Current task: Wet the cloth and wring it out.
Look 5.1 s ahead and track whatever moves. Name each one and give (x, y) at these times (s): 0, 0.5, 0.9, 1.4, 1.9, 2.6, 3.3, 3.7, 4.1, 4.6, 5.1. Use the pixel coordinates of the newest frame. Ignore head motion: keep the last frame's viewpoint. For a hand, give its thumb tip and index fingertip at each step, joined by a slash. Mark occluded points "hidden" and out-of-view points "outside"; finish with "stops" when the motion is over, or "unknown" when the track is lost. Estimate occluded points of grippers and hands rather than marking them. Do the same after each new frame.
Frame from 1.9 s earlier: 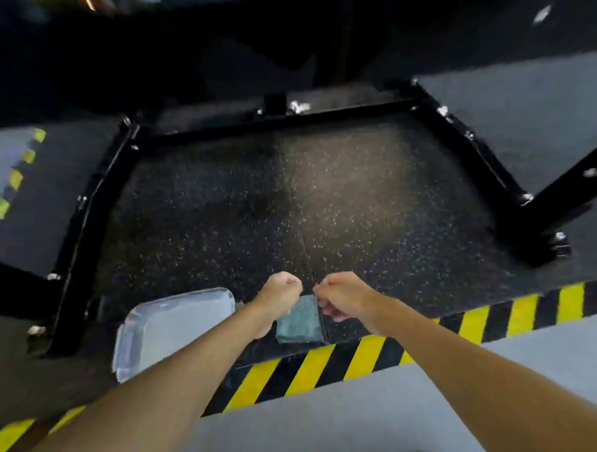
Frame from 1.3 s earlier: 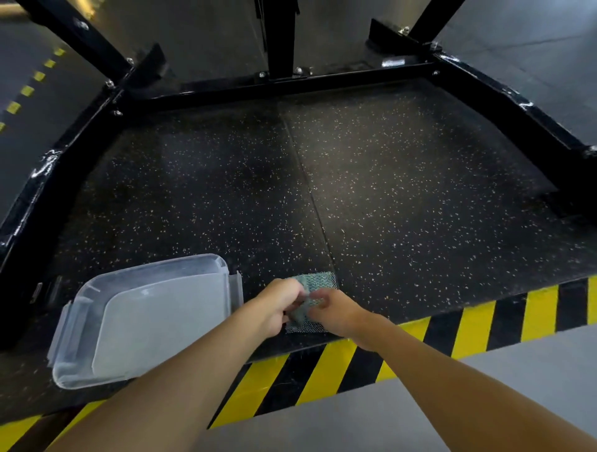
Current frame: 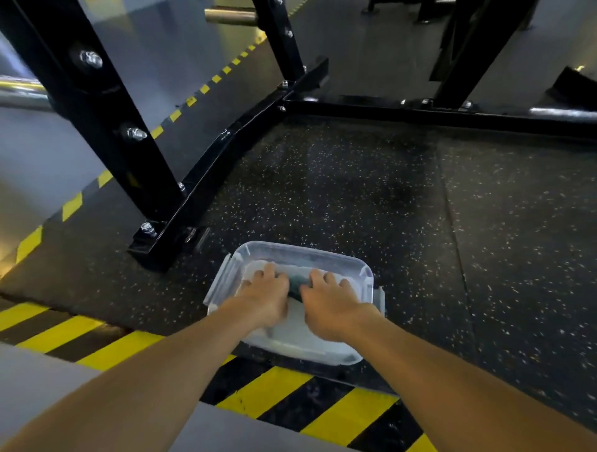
teal cleaning cloth: (296, 285) (292, 309) (286, 298) (294, 309) (285, 307) (292, 294) (288, 311) (292, 304) (295, 311) (297, 294) (296, 313)
left hand: (278, 296)/(280, 275) (294, 293)/(306, 299) (291, 281)/(285, 285) (288, 304)/(302, 309) (287, 293)/(267, 268) (296, 289)/(299, 290) (290, 299)/(301, 307) (295, 305)/(284, 287) (287, 307)/(289, 308) (299, 301)/(295, 291) (292, 299)/(299, 305)
right hand: (311, 306)/(306, 294) (296, 288)/(294, 292) (301, 295)/(301, 279) (298, 301)/(294, 301) (303, 308)/(293, 282) (310, 280)/(309, 275) (294, 289)/(290, 295) (306, 310)/(303, 293) (299, 302)/(301, 295) (319, 312)/(313, 289) (304, 300)/(300, 302)

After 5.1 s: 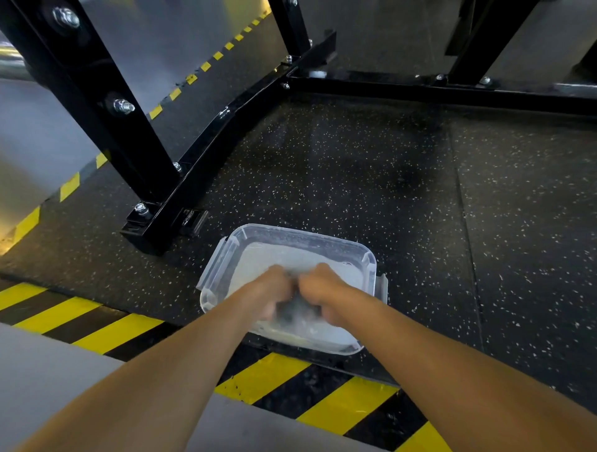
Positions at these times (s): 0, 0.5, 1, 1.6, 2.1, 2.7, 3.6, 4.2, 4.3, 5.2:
teal cleaning cloth: (294, 300) (292, 291) (290, 286) (288, 271) (301, 260) (299, 258) (298, 270) (311, 271) (311, 274) (316, 254)
left hand: (291, 286)/(298, 291) (276, 298)/(285, 265) (303, 275)/(303, 286) (277, 282)/(283, 282) (317, 281)/(316, 273) (324, 272)/(324, 269) (293, 286)/(290, 290) (295, 272)/(292, 276) (297, 281)/(291, 286) (302, 251)/(311, 243)
right hand: (303, 286)/(298, 289) (315, 308)/(307, 289) (306, 274)/(310, 267) (296, 282)/(297, 277) (305, 239)/(296, 223) (318, 280)/(306, 274) (318, 280)/(308, 263) (304, 280)/(314, 287) (310, 278)/(317, 282) (304, 276)/(306, 276)

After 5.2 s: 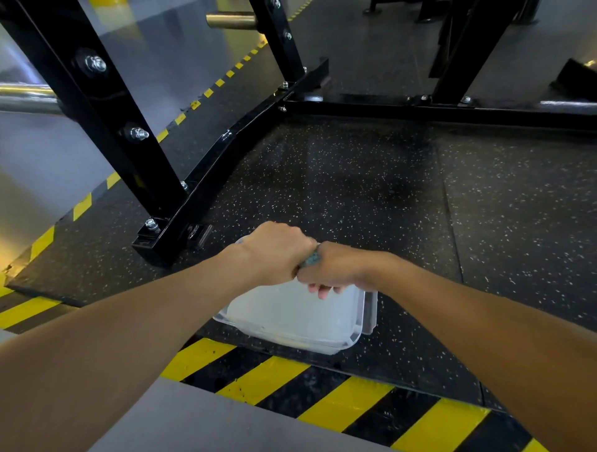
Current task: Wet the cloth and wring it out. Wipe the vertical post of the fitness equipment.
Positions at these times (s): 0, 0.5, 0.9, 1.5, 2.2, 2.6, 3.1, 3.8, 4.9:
teal cleaning cloth: (311, 259) (303, 259) (304, 250) outside hidden hidden hidden hidden hidden
left hand: (298, 257)/(307, 250) (288, 294)/(295, 291) (299, 279)/(298, 272) outside unknown
right hand: (300, 279)/(302, 279) (315, 262)/(313, 252) (317, 260)/(303, 242) outside unknown

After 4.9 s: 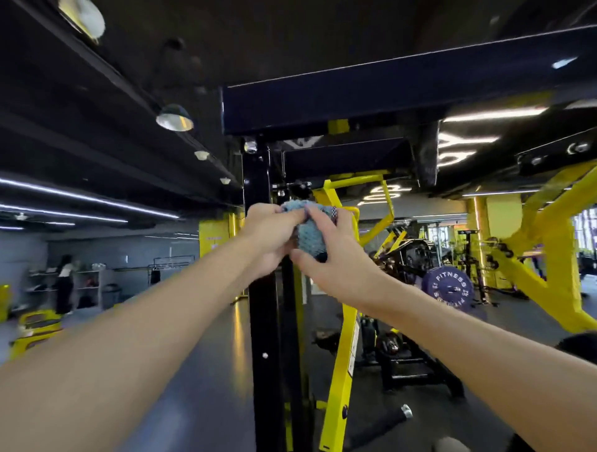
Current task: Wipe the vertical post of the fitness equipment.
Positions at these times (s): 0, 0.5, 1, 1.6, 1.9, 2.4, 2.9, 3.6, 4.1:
teal cleaning cloth: (309, 228) (262, 170) (242, 180) (246, 207) (247, 195) (247, 201) (269, 230) (262, 251) (261, 255)
left hand: (305, 218)/(308, 220) (239, 206)/(250, 182) (231, 217)/(250, 190) (231, 221)/(240, 209) (247, 194)/(260, 190) (245, 206)/(248, 183) (261, 240)/(272, 226) (253, 264)/(264, 248) (258, 271)/(265, 254)
right hand: (296, 244)/(304, 207) (271, 191)/(260, 173) (260, 200)/(249, 183) (268, 223)/(252, 209) (247, 198)/(250, 178) (272, 232)/(272, 204) (274, 257)/(272, 219) (278, 266)/(280, 240) (277, 279)/(279, 249)

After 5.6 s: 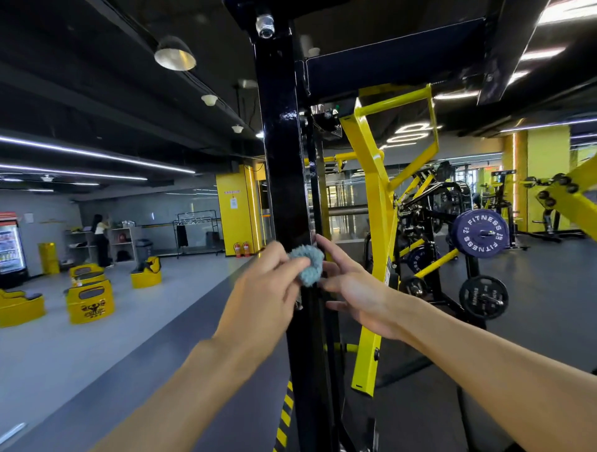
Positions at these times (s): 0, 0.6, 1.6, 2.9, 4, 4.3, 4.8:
teal cleaning cloth: (306, 265) (304, 297) (306, 328) (316, 373) (315, 412) (321, 423) outside
left hand: (292, 284)/(306, 263) (286, 314)/(304, 294) (289, 348)/(306, 327) (303, 390)/(315, 372) (309, 427)/(319, 407) (307, 431)/(320, 415) outside
right hand: (317, 285)/(310, 234) (320, 303)/(307, 246) (333, 334)/(313, 269) (322, 363)/(318, 328) outside/(333, 416) outside/(334, 427) outside

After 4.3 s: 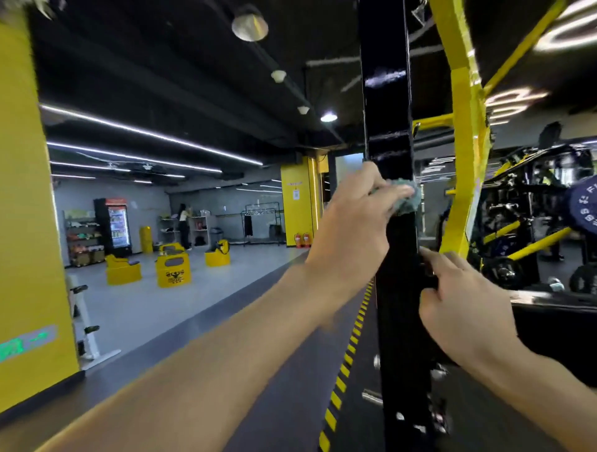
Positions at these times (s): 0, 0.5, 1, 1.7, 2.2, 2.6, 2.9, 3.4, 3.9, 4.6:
teal cleaning cloth: (401, 196) (405, 274) (406, 274) (420, 358) (407, 384) (409, 409) (418, 419) (414, 448) (427, 426) (401, 437)
left hand: (382, 207)/(400, 188) (399, 275)/(419, 260) (400, 274)/(415, 256) (417, 362)/(432, 345) (401, 390)/(414, 375) (401, 414)/(417, 402) (406, 424)/(423, 412) outside/(421, 445) (389, 446)/(395, 420) outside/(395, 428)
right hand: (429, 286)/(415, 242) (438, 288)/(425, 276) (463, 384)/(445, 370) (434, 361)/(438, 376) (434, 358)/(437, 376) (443, 390)/(424, 341) (434, 441)/(441, 366) outside/(417, 389) (438, 449)/(424, 416) (425, 451)/(408, 440)

